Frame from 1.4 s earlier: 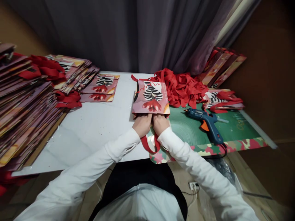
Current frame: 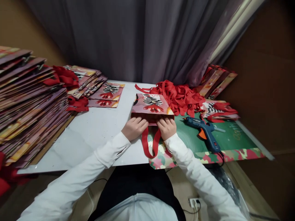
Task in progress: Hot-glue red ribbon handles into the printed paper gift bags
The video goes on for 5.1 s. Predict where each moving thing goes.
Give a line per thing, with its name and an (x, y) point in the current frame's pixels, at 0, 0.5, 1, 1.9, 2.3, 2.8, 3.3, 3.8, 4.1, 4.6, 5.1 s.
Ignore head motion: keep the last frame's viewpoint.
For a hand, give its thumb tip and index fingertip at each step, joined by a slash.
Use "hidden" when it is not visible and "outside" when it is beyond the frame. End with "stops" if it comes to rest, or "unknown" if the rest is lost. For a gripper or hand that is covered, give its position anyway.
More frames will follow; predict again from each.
printed paper gift bag: (152, 106) (147, 109) (148, 109) (150, 109) (151, 109) (150, 108) (152, 107) (149, 107) (150, 108) (147, 110) (147, 109)
red ribbon handle: (151, 145) (151, 150) (151, 149) (151, 147) (151, 147) (150, 146) (149, 146) (150, 150) (150, 150) (152, 154) (152, 153)
left hand: (145, 123)/(146, 123) (148, 129)/(150, 125) (144, 133)/(150, 127) (135, 130)/(142, 127) (134, 128)/(141, 126) (136, 128)/(142, 126) (142, 128)/(146, 125) (145, 126)/(149, 121) (146, 126)/(149, 123) (150, 132)/(148, 131) (149, 131)/(148, 130)
right hand: (158, 123)/(155, 121) (153, 128)/(151, 127) (159, 129)/(154, 126) (163, 127)/(159, 124) (161, 128)/(156, 123) (161, 129)/(156, 123) (157, 129)/(154, 122) (155, 125)/(152, 121) (156, 125)/(153, 123) (151, 131)/(151, 130) (153, 131)/(150, 127)

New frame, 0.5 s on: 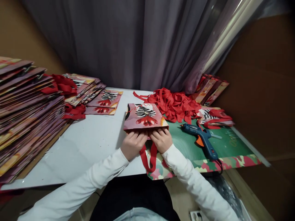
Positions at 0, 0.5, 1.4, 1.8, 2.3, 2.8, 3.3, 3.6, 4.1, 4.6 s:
left hand: (145, 137)/(148, 133) (142, 141)/(147, 135) (133, 138)/(140, 136) (132, 137)/(139, 135) (134, 136)/(139, 134) (140, 136)/(144, 133) (143, 134)/(147, 129) (143, 134)/(146, 131) (148, 141)/(145, 140) (147, 139)/(146, 138)
right hand: (150, 136)/(149, 134) (157, 137)/(152, 134) (161, 135)/(156, 132) (159, 136)/(154, 131) (159, 137)/(154, 131) (155, 137)/(152, 130) (152, 133)/(150, 129) (154, 133)/(151, 130) (149, 139)/(149, 138) (151, 139)/(148, 135)

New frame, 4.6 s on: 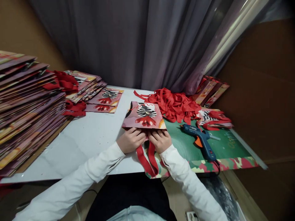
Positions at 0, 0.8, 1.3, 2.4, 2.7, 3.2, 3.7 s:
printed paper gift bag: (145, 116) (146, 116) (148, 115) (150, 117) (149, 108) (115, 117) (117, 120)
red ribbon handle: (148, 161) (148, 160) (149, 158) (149, 157) (141, 141) (145, 118) (133, 116)
left hand: (146, 138)/(145, 137) (142, 135)/(143, 135) (141, 132)/(143, 131) (130, 134)/(137, 134) (126, 121)/(137, 117) (141, 124)/(143, 119) (128, 117)/(125, 115)
right hand: (150, 138)/(147, 134) (151, 137)/(148, 133) (153, 133)/(151, 130) (164, 137)/(157, 132) (157, 129)/(151, 122) (131, 135)/(130, 127) (160, 113)/(162, 111)

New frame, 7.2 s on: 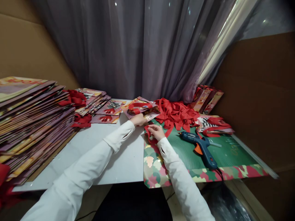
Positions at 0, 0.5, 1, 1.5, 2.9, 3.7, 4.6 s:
red ribbon handle: (139, 107) (141, 108) (142, 109) (143, 108) (139, 109) (135, 110) (137, 115)
right hand: (147, 128)/(148, 126) (146, 126)/(147, 128) (148, 125)/(149, 128) (150, 124)/(152, 126) (157, 123)/(155, 124) (149, 124)/(148, 128) (148, 125)/(148, 131)

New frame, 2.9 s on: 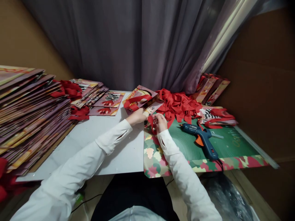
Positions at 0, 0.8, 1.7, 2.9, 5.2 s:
red ribbon handle: (137, 101) (133, 101) (136, 106) (132, 108) hidden
red ribbon handle: (156, 124) (153, 126) (157, 126) (152, 130) (150, 146)
left hand: (147, 120)/(147, 111) (142, 121)/(144, 113) (147, 121)/(149, 120) (144, 122)/(145, 119) unknown
right hand: (156, 114)/(155, 116) (148, 116)/(148, 121) (148, 117)/(147, 123) (145, 127)/(147, 130) (147, 128)/(150, 132)

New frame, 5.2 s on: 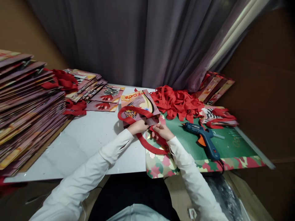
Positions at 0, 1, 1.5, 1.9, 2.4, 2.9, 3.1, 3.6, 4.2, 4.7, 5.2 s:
printed paper gift bag: hidden (138, 106) (140, 107) (141, 112) (146, 112) (145, 112) (145, 111) (147, 112) stops
red ribbon handle: hidden (133, 114) (134, 119) (134, 126) (139, 118) (141, 117) (152, 110) (150, 113) stops
red ribbon handle: (152, 145) (151, 146) (153, 149) (152, 153) (152, 154) (152, 154) (152, 154) (150, 151) (152, 145) (151, 147) (151, 152)
right hand: (149, 127)/(152, 130) (150, 124)/(154, 126) (151, 123)/(151, 127) (154, 126)/(160, 114) (152, 124)/(150, 117) (146, 116)/(148, 114) (153, 104)/(154, 104) (149, 146)/(147, 145) (144, 164)/(140, 152) (146, 161)/(146, 147) (159, 150)/(158, 140)

